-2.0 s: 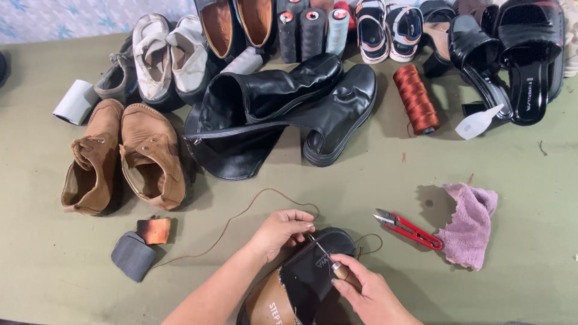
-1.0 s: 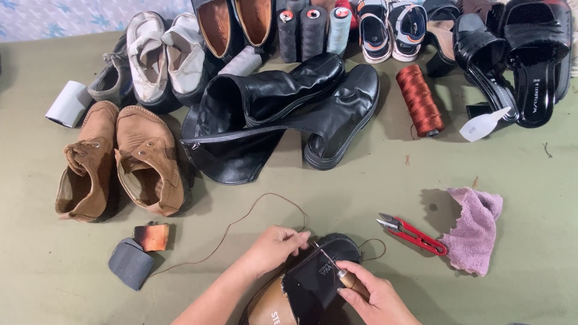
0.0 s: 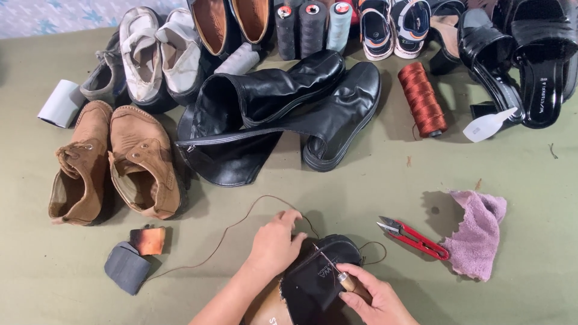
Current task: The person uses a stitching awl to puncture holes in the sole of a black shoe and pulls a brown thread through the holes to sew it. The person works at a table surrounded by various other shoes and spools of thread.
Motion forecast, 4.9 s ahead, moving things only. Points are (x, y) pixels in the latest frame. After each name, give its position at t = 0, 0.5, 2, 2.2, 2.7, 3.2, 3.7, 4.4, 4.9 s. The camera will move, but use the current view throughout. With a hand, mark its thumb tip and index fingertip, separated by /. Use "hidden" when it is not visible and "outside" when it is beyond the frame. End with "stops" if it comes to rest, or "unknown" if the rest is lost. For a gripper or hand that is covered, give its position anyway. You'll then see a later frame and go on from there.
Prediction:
wooden-handled stitching awl: (344, 277) (344, 274) hidden (365, 284) (364, 283) (374, 276) (399, 246) (364, 240) (364, 240)
length of brown thread: (245, 218) (245, 218) hidden (240, 230) stops
left hand: (302, 235)/(301, 223) (314, 263)/(320, 238) (304, 251)/(300, 240) (308, 253)/(301, 238) (329, 247)/(327, 248) (330, 252)/(329, 253) (323, 252)/(320, 260) (317, 259)/(327, 263) (327, 250)/(321, 256)

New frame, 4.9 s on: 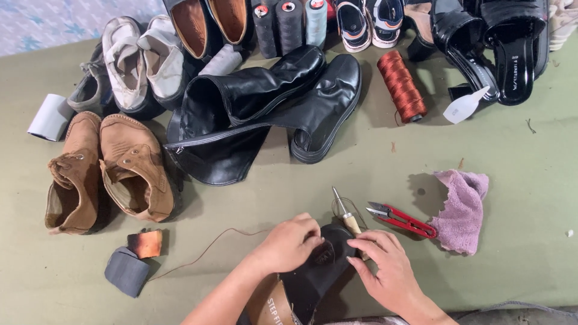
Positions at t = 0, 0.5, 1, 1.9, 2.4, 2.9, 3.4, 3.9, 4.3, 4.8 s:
black slide sandal with tan strap: (304, 280) (300, 279) (299, 285) (299, 270) stops
length of brown thread: (233, 228) (229, 229) (224, 226) (306, 191) (307, 192) (311, 202) (310, 198) (278, 185) stops
left hand: (318, 238)/(313, 244) (311, 224)/(313, 222) (303, 241)/(308, 222) (284, 233)/(286, 235) (311, 223)/(311, 232) (301, 201)/(298, 211) (266, 174)/(266, 180) (310, 223)/(312, 230) (306, 204)/(311, 215) (308, 197)/(311, 210)
right hand: (351, 257)/(349, 244) (316, 250)/(314, 230) (314, 255)/(317, 223) (425, 261)/(426, 251) (333, 259)/(341, 262) (328, 279)/(334, 284) (321, 279)/(327, 284) (327, 261)/(328, 263) (323, 266)/(321, 269) (318, 259)/(329, 267)

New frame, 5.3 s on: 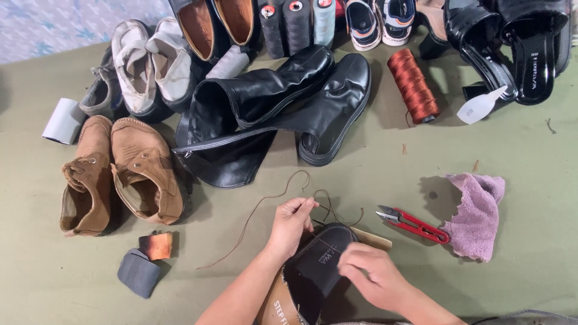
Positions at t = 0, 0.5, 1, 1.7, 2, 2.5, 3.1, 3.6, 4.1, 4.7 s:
wooden-handled stitching awl: (359, 235) (359, 235) (358, 229) (356, 259) (356, 259) (354, 260) (346, 253) (338, 249) (337, 249) (346, 262)
black slide sandal with tan strap: (305, 277) (305, 277) (310, 278) (312, 273) (313, 273) (312, 272) (317, 269) (318, 266) (314, 271) (310, 275)
length of brown thread: (289, 185) (275, 207) (272, 206) stops
left hand: (311, 200)/(315, 211) (232, 210)/(235, 206) (320, 247)/(312, 234) (319, 241)/(316, 234) (319, 242)/(316, 235) (318, 241)/(315, 238) (316, 242)/(310, 239) (315, 240)/(311, 230) (313, 239)/(312, 245) (325, 216)/(321, 223)
right hand: (343, 265)/(353, 276) (487, 289)/(489, 271) (374, 246)/(363, 228) (366, 276)/(361, 253) (366, 276)/(360, 252) (365, 277)/(355, 249) (357, 268)/(343, 249) (347, 261)/(335, 242) (346, 260)/(334, 244) (355, 274)/(342, 252)

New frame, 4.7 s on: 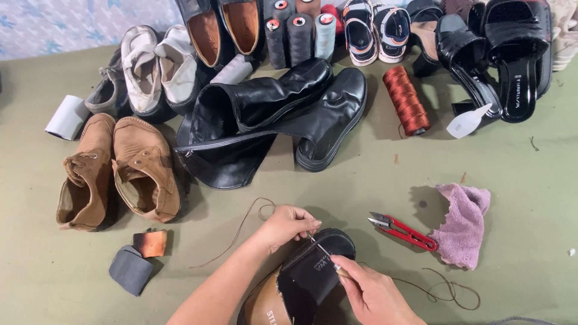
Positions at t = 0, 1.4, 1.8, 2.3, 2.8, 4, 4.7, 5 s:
wooden-handled stitching awl: (338, 267) (337, 269) (338, 270) (344, 277) (342, 272) (334, 263) stops
length of brown thread: (267, 208) (264, 196) stops
left hand: (320, 222)/(315, 229) (312, 255)/(314, 235) (312, 250)/(313, 238) (316, 253)/(316, 240) (316, 251)/(315, 242) (307, 253)/(300, 227) (307, 248)/(306, 237) (307, 247)/(307, 238)
right hand: (346, 280)/(334, 258) (345, 279)/(333, 260) (345, 277)/(332, 260) (355, 285)/(341, 268) (348, 286)/(340, 264) (341, 271)/(330, 254) (335, 267)/(325, 259) (331, 268)/(322, 261)

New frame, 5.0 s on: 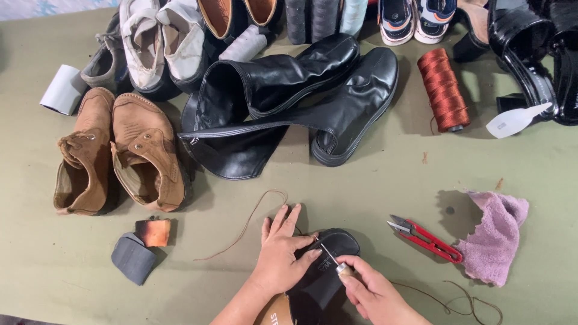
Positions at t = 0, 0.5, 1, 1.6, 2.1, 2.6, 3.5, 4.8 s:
wooden-handled stitching awl: (343, 269) (344, 275) (348, 282) (353, 281) (353, 283) (353, 285) (358, 287) (341, 269)
left hand: (319, 250)/(319, 239) (319, 250)/(319, 238) (320, 252)/(318, 240) (321, 253)/(320, 240) (321, 254)/(320, 243) (322, 255)/(321, 243) (324, 256)/(321, 243) (302, 233)/(288, 251)
right hand: (344, 274)/(333, 264) (349, 280)/(335, 270) (350, 291)/(338, 276) (357, 295)/(352, 269) (356, 296)/(349, 277) (356, 298)/(348, 279) (366, 298)/(349, 275) (348, 283)/(336, 264)

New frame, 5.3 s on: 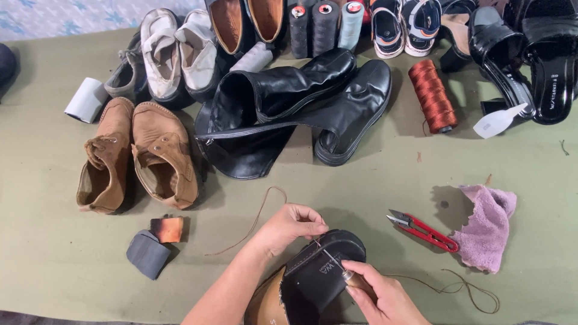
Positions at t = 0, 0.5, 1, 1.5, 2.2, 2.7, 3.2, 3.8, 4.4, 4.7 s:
black slide sandal with tan strap: (310, 282) (310, 282) (310, 282) (311, 280) (312, 275) (319, 277) stops
left hand: (328, 228)/(322, 229) (321, 220)/(318, 228) (298, 216)/(299, 209) (323, 252)/(326, 231) (320, 244)/(317, 225) (318, 243)/(302, 246) (318, 241)/(301, 245) (320, 242)/(304, 247) (322, 243)/(306, 250) (324, 244)/(308, 250)
right hand: (353, 290)/(344, 265) (356, 292)/(346, 268) (355, 287)/(345, 265) (351, 285)/(342, 262) (348, 275)/(340, 256) (349, 273)/(339, 257) (354, 281)/(346, 261) (357, 284)/(348, 264) (365, 290)/(355, 264) (367, 291)/(353, 268)

